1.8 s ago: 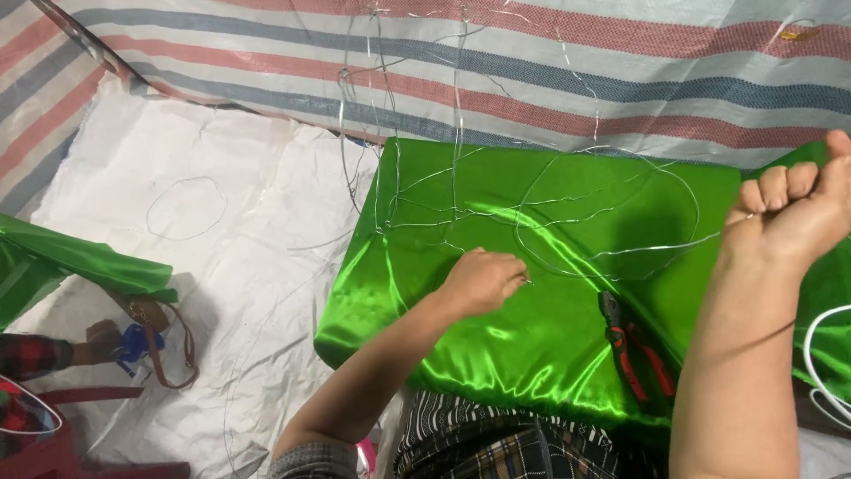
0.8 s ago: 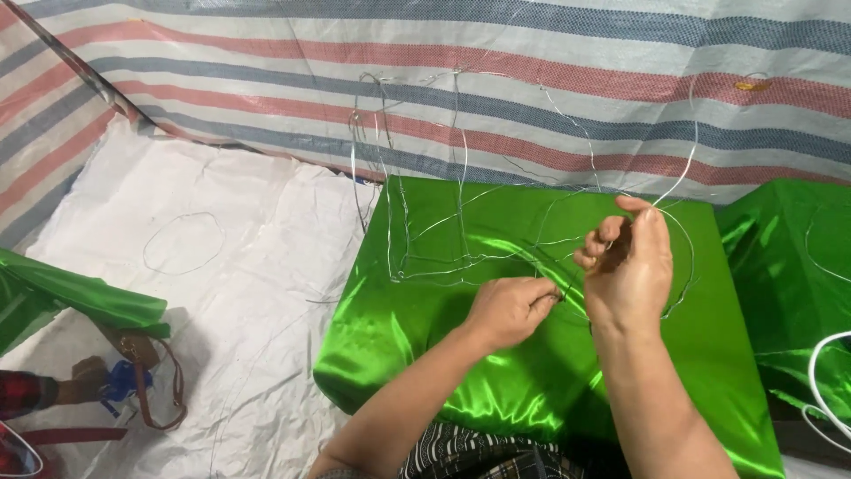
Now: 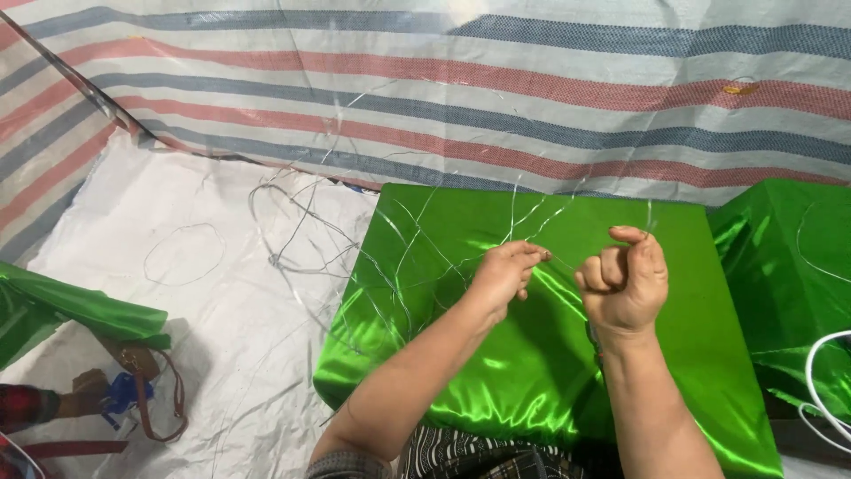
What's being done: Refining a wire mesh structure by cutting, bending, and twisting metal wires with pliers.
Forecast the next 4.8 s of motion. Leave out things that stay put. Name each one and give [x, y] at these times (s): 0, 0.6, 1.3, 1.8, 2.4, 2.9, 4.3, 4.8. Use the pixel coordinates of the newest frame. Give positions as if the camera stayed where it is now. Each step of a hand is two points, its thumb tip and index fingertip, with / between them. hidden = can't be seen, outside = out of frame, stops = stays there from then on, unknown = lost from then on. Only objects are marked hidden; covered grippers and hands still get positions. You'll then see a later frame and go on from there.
silver wire mesh frame: [432, 233] [422, 223] [444, 212] [455, 215] [415, 226] [436, 239] [466, 227] [477, 220]
left hand: [535, 256]/[545, 256] [522, 244]/[527, 244] [501, 223]/[504, 222] [509, 237]/[510, 232] [509, 237]/[511, 233] [508, 285]/[514, 283] [494, 302]/[498, 298] [501, 294]/[506, 299]
right hand: [647, 241]/[623, 230] [625, 198]/[592, 209] [598, 217]/[575, 213] [577, 233]/[559, 227] [574, 187]/[536, 194] [566, 173]/[537, 180] [599, 226]/[572, 210] [606, 233]/[559, 241]

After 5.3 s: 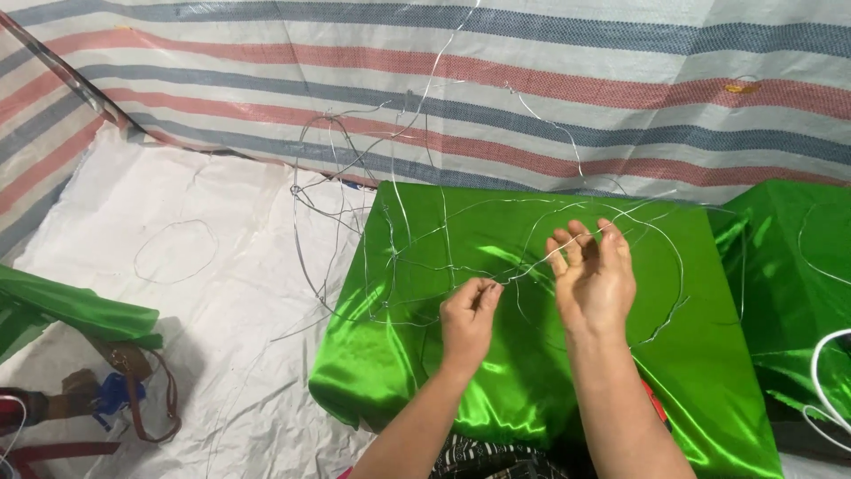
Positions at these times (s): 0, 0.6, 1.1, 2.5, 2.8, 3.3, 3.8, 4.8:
silver wire mesh frame: [472, 224] [491, 223] [471, 220] [452, 238] [444, 231] [451, 231] [468, 235] [496, 235]
left hand: [493, 289]/[500, 293] [521, 295]/[533, 297] [537, 303]/[542, 310] [501, 277]/[510, 277] [503, 266]/[509, 265] [499, 267]/[508, 267] [506, 275]/[512, 278] [515, 280]/[521, 291]
right hand: [612, 239]/[602, 224] [615, 200]/[604, 196] [579, 200]/[570, 194] [587, 226]/[576, 223] [585, 226]/[573, 227] [527, 249]/[516, 247] [552, 225]/[542, 226] [659, 178]/[657, 174]

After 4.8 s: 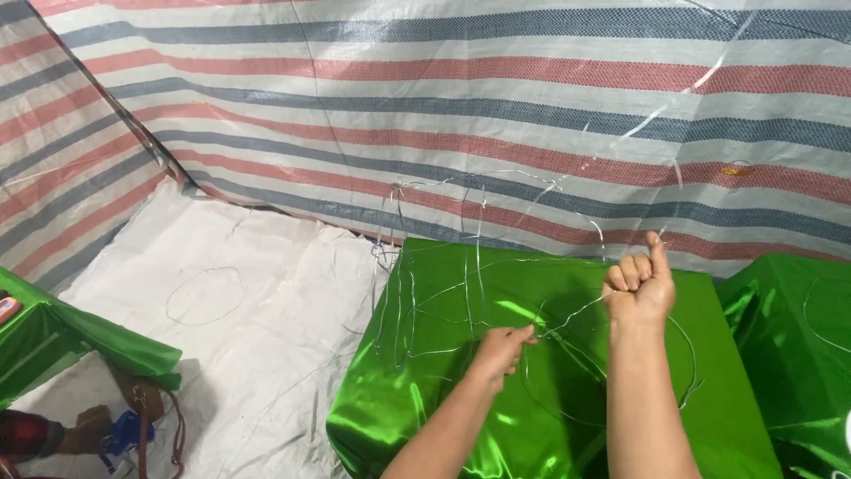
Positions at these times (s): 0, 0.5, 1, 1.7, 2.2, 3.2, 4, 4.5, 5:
silver wire mesh frame: [512, 286] [512, 283] [498, 275] [473, 264] [456, 268] [493, 278] [501, 282] stops
red and black pliers: [637, 423] [637, 423] [637, 423] [637, 423] [637, 423] [637, 423] [624, 408] [598, 376] [560, 380]
left hand: [529, 330]/[536, 342] [548, 322]/[558, 330] [516, 285]/[527, 292] [507, 265]/[521, 275] [521, 286]/[534, 290] [528, 355]/[534, 355] [531, 348]/[534, 348] [526, 353]/[526, 349] [526, 354]/[527, 355]
right hand: [657, 242]/[656, 238] [746, 298]/[733, 292] [578, 410]/[550, 401] [621, 384]/[610, 374] [705, 307]/[680, 296] [680, 225]/[662, 220] [639, 472]/[644, 429] [649, 454]/[622, 414] [570, 433]/[574, 421]

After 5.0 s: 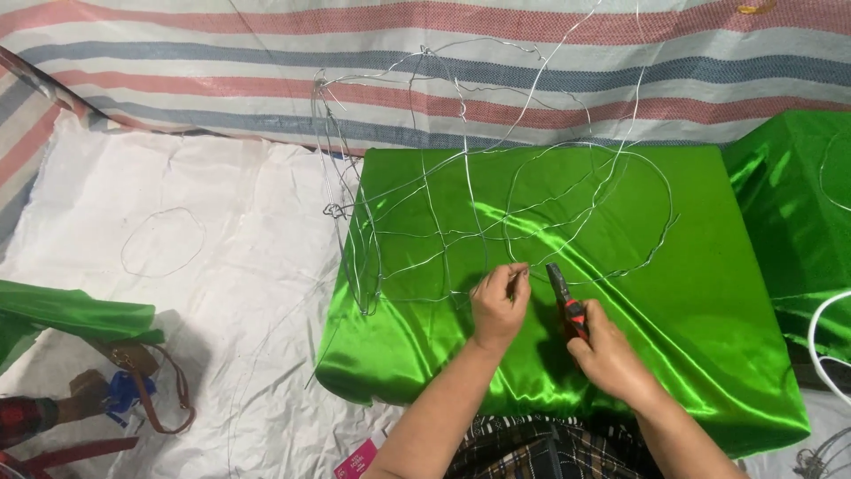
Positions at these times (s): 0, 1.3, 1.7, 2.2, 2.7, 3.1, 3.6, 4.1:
silver wire mesh frame: [485, 186] [485, 194] [477, 202] [483, 195] [491, 200] [494, 194] [496, 191] [486, 192]
red and black pliers: [572, 313] [554, 308] [555, 309] [564, 309] [560, 308] [557, 310] [563, 304] [596, 332]
left hand: [522, 271]/[522, 271] [526, 275]/[530, 277] [528, 275]/[529, 278] [528, 278]/[530, 275] [531, 279]/[535, 283] [531, 282]/[532, 285] [534, 283]/[533, 293] [517, 289]/[526, 288]
right hand: [572, 341]/[575, 328] [549, 332]/[553, 301] [549, 338]/[547, 307] [563, 332]/[554, 296] [560, 340]/[568, 285] [557, 343]/[566, 287] [569, 339]/[575, 290] [594, 356]/[586, 313]

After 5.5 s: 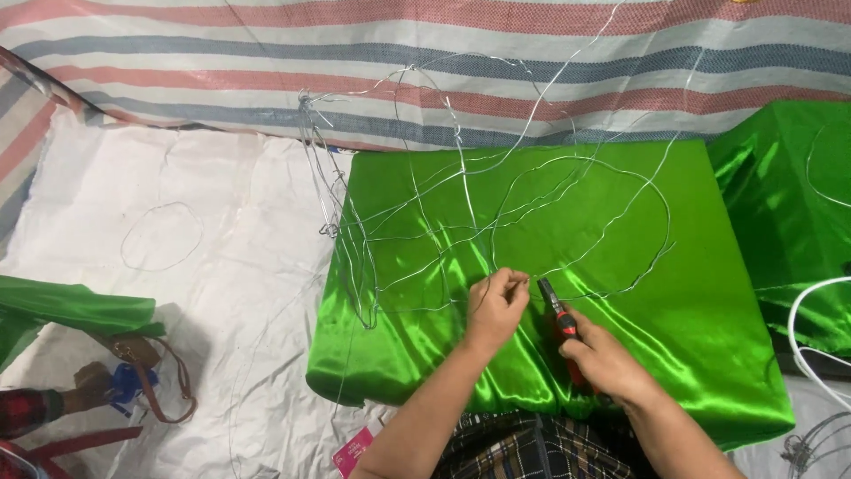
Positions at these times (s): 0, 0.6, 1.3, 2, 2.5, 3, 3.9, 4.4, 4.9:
silver wire mesh frame: [479, 197] [489, 215] [495, 212] [504, 211] [493, 217] [489, 195] [501, 207] [508, 237] [494, 247]
red and black pliers: [564, 323] [558, 331] [571, 346] [592, 377] [572, 339] [567, 319] [566, 311] [558, 328] [569, 324]
left hand: [522, 285]/[526, 284] [526, 287]/[530, 294] [522, 285]/[523, 290] [524, 285]/[521, 298] [528, 274]/[530, 281] [536, 283]/[537, 281] [543, 302]/[537, 310] [534, 408]/[515, 338] unknown
right hand: [566, 347]/[561, 306] [563, 345]/[560, 309] [576, 358]/[562, 326] [605, 386]/[571, 348] [577, 348]/[570, 317] [564, 343]/[563, 310] [581, 339]/[563, 324] [577, 355]/[558, 316] [578, 359]/[574, 317]

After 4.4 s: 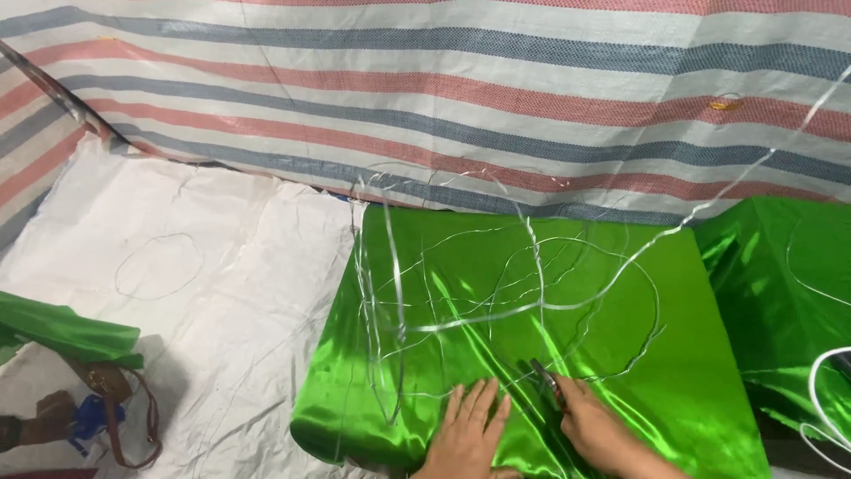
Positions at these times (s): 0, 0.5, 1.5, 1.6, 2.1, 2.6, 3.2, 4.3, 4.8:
silver wire mesh frame: [505, 293] [491, 301] [509, 268] [512, 259] [504, 260] [515, 258] [510, 258] [519, 263] [535, 239]
red and black pliers: [551, 385] [563, 383] [582, 345] [581, 344] [579, 349] [586, 380] [620, 383] stops
green satin-covered table: [525, 346] [525, 346] [540, 312] [542, 309] [538, 321] stops
right hand: [569, 418]/[551, 375] [569, 423]/[566, 379] [583, 379]/[582, 345] [582, 375]/[581, 343] [581, 377]/[576, 346] [604, 410]/[576, 366] [630, 327]/[631, 270] [839, 156]/[690, 154] outside/[667, 46]

